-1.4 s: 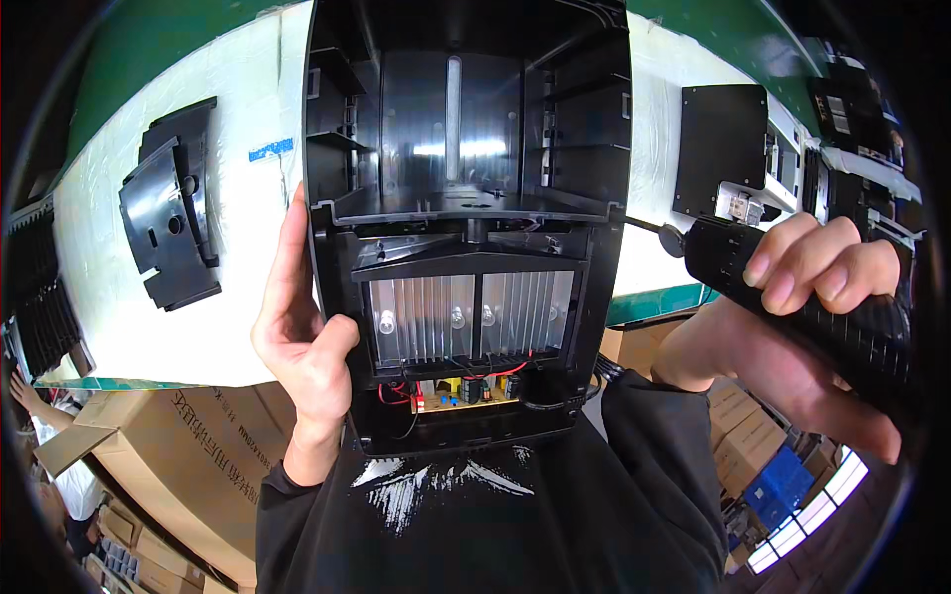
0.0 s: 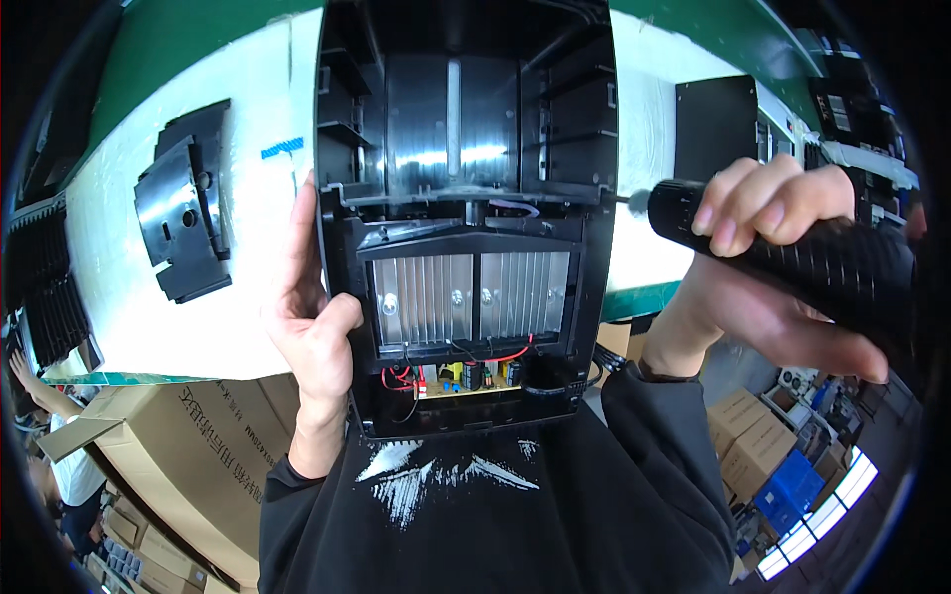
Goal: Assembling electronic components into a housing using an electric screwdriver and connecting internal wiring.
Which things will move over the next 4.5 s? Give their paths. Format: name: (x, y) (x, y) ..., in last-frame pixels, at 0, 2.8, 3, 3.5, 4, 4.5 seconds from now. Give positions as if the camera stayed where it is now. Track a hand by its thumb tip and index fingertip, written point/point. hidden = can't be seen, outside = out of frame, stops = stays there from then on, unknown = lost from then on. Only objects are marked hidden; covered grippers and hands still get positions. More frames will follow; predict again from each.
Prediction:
black housing with heat sinks: (467, 220) (499, 252) (506, 250) (499, 248) (495, 255) (492, 247)
black electric screwdriver: (773, 245) hidden (865, 99) (762, 68) (711, 55) (707, 17)
left hand: (349, 311)/(307, 186) (398, 151)/(493, 96) (406, 147)/(497, 97) (417, 142)/(491, 99) (420, 146)/(493, 96) (420, 138)/(491, 89)

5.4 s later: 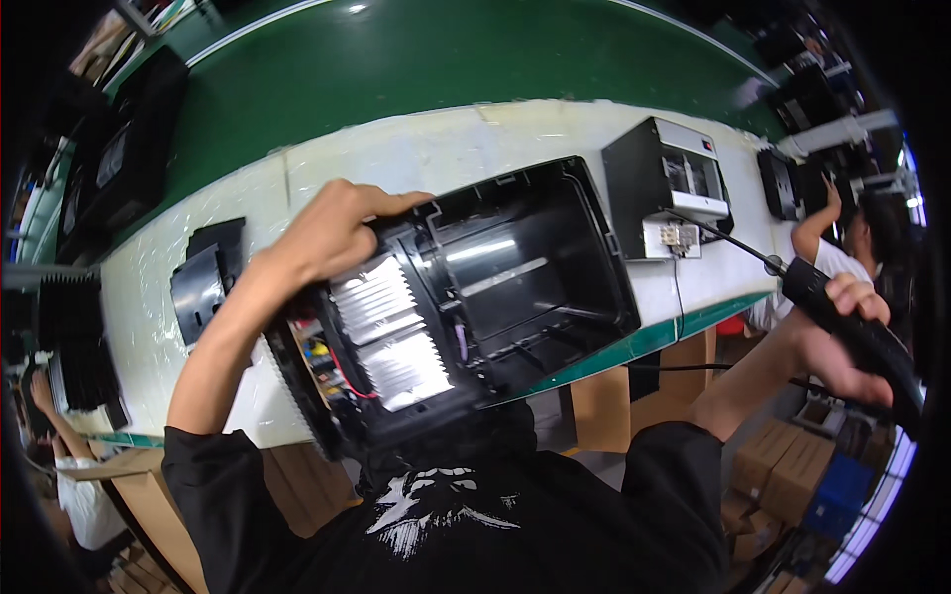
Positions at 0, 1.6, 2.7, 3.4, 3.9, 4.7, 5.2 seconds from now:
black housing with heat sinks: (453, 301) (431, 222) (430, 231) (435, 230) (444, 233) (460, 228) (495, 223)
black electric screwdriver: (835, 315) (794, 436) (662, 341) (644, 360) (830, 409) (796, 189) (864, 300)
left hand: (352, 230)/(420, 196) (447, 396)/(477, 353) (448, 399)/(479, 351) (456, 401)/(486, 351) (429, 399)/(430, 366) (494, 388)/(490, 359) (480, 386)/(458, 369)
right hand: (876, 406)/(867, 303) (858, 507)/(876, 413) (634, 414)/(650, 387) (645, 428)/(649, 390) (840, 492)/(866, 411) (843, 172)/(805, 157) unknown

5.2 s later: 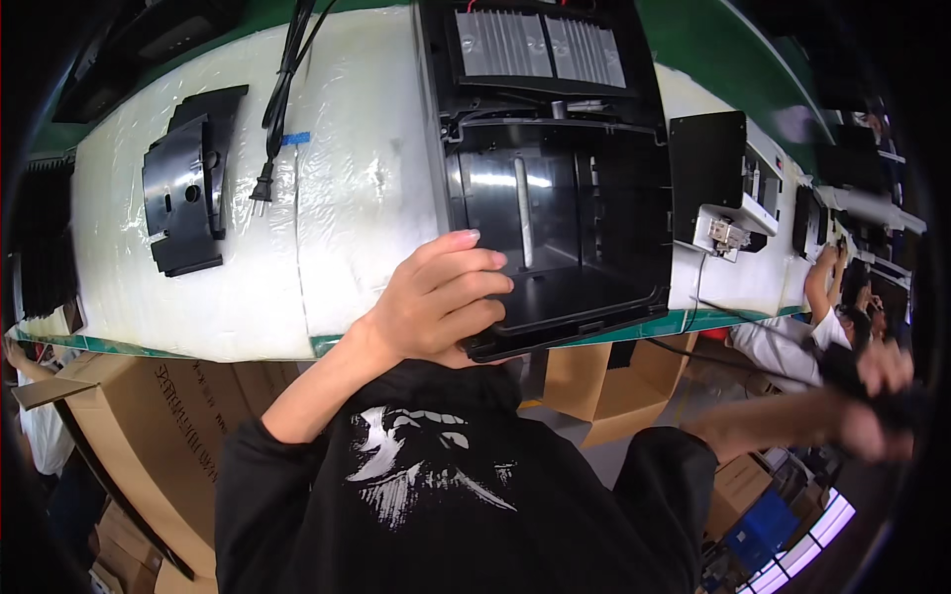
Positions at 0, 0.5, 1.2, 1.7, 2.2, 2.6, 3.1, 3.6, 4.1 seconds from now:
black housing with heat sinks: (547, 156) (559, 149) (567, 153) (577, 156) (573, 131) (520, 152) (519, 158) (517, 147) outside
black electric screwdriver: (869, 383) (774, 521) (653, 488) (614, 477) (617, 503) (826, 449) (699, 272) stops
left hand: (505, 335)/(485, 311) (522, 341)/(494, 308) (520, 344)/(497, 315) (523, 347)/(503, 314) (528, 349)/(505, 317) (445, 356)/(427, 328) (347, 107)/(318, 78) (431, 221)/(405, 110) outside

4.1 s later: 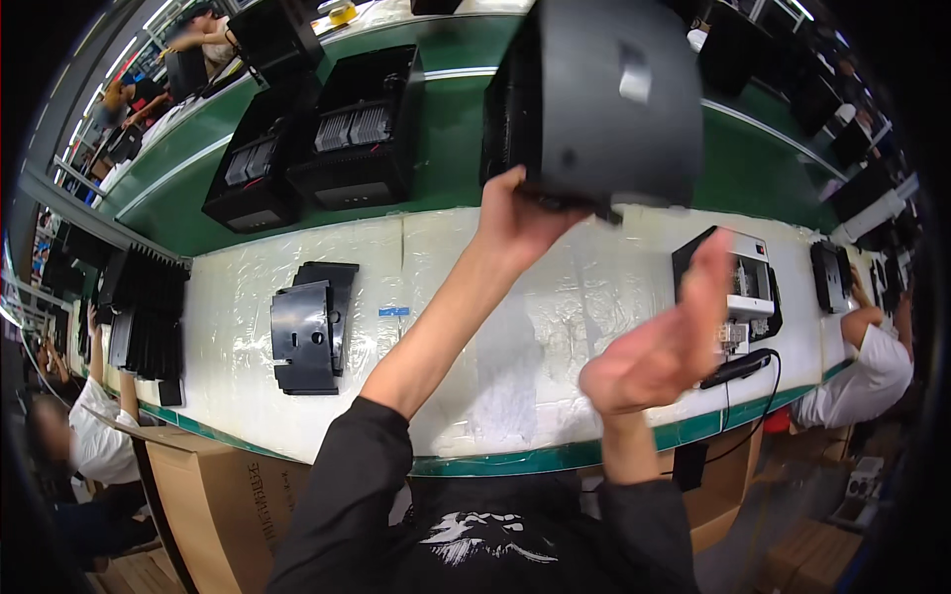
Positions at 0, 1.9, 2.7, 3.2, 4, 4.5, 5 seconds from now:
black housing with heat sinks: (594, 104) (508, 143) stops
black housing with heat sinks: (357, 131) (420, 204) (426, 323) stops
bundled black power cord: hidden hidden (504, 284) (642, 310) (658, 277) (628, 413) (586, 416)
left hand: (532, 164)/(566, 150) (431, 294)/(412, 267) (447, 385)/(451, 364) (536, 407)/(536, 390) (524, 385)/(519, 365) (520, 419)/(514, 408) (520, 440)/(503, 413)
right hand: (651, 373)/(690, 251) (526, 374)/(530, 357) (494, 288)/(485, 267) (713, 385)/(720, 350) (750, 384)/(756, 356) (604, 484)/(618, 467) (577, 399)/(581, 411)

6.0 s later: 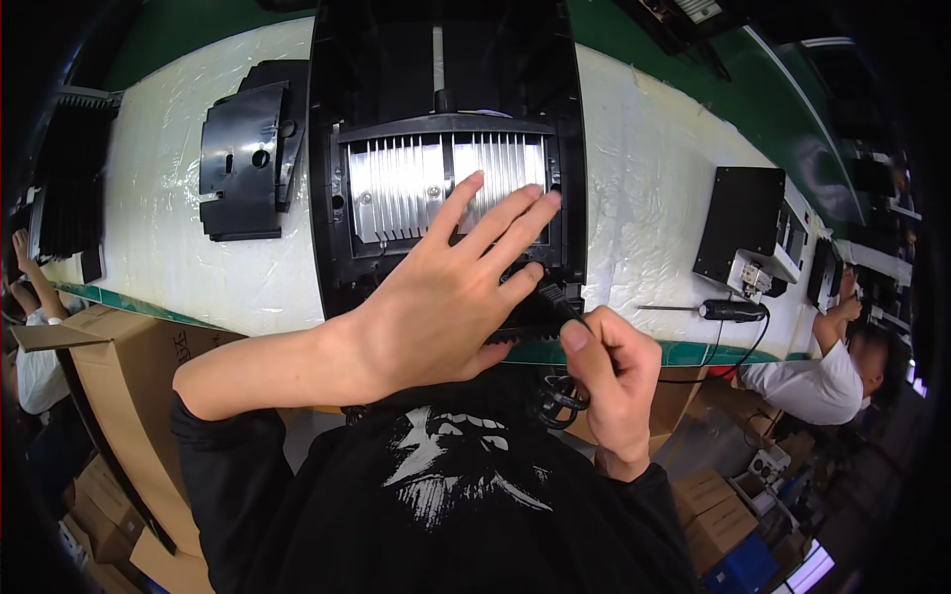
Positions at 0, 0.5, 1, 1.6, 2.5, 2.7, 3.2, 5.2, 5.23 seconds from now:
black housing with heat sinks: (449, 146) (448, 147) (448, 151) (457, 149) (460, 141) (462, 141) (453, 143) (525, 193) (528, 198)
bundled black power cord: (562, 383) (559, 382) (610, 378) (629, 363) (614, 357) (632, 338) (620, 319) (607, 378) (610, 375)
left hand: (501, 340)/(531, 275) (494, 343)/(516, 296) (503, 359)/(539, 304) (517, 341)/(557, 304) (536, 314)/(547, 292) (532, 318)/(535, 300) (535, 317)/(537, 299) (280, 151)/(217, 121) (281, 154)/(214, 124)
right hand: (560, 329)/(592, 371) (563, 353)/(587, 394) (614, 313)/(638, 357) (616, 325)/(640, 350) (603, 331)/(589, 320) (596, 329)/(603, 323) (583, 320)/(608, 323) (597, 373)/(612, 392) (605, 371)/(615, 389)

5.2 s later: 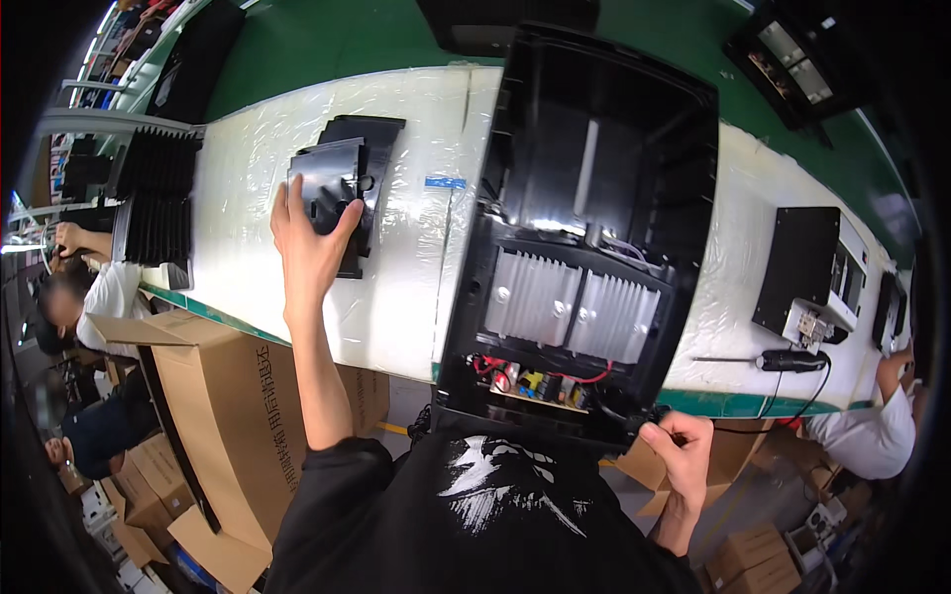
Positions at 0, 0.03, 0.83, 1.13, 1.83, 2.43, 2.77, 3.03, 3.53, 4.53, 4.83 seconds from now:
black electric screwdriver: (788, 361) (788, 361) (788, 361) (788, 361) (788, 361) (788, 361) (788, 361) (788, 361) (788, 361) (862, 502) (876, 457)
black housing with heat sinks: (582, 245) (585, 250) (598, 274) (585, 260) (593, 247) (591, 245) (588, 239) (594, 244) (592, 244) (562, 238) (572, 251)
curved black plastic plate: (327, 200) (327, 201) (569, 118) (696, 147) (611, 181) (607, 200) (592, 212) (590, 220) (596, 225) (557, 223) (566, 237)
left hand: (356, 206)/(297, 176) (358, 208)/(294, 178) (658, 319)/(456, 39) (503, 232)/(478, 131) (486, 235)/(483, 146) (484, 236)/(500, 155) (484, 240)/(484, 149) (484, 239)/(501, 160) (482, 245)/(513, 192) (447, 282)/(431, 205) (460, 305)/(450, 236)
right hand: (642, 420)/(655, 439) (649, 418)/(658, 436) (637, 268)/(643, 197) (761, 232)/(770, 216) (709, 251)/(721, 231) (709, 248)/(709, 233) (656, 239)/(659, 226) (647, 236)/(650, 223) (837, 340)/(838, 340) unknown

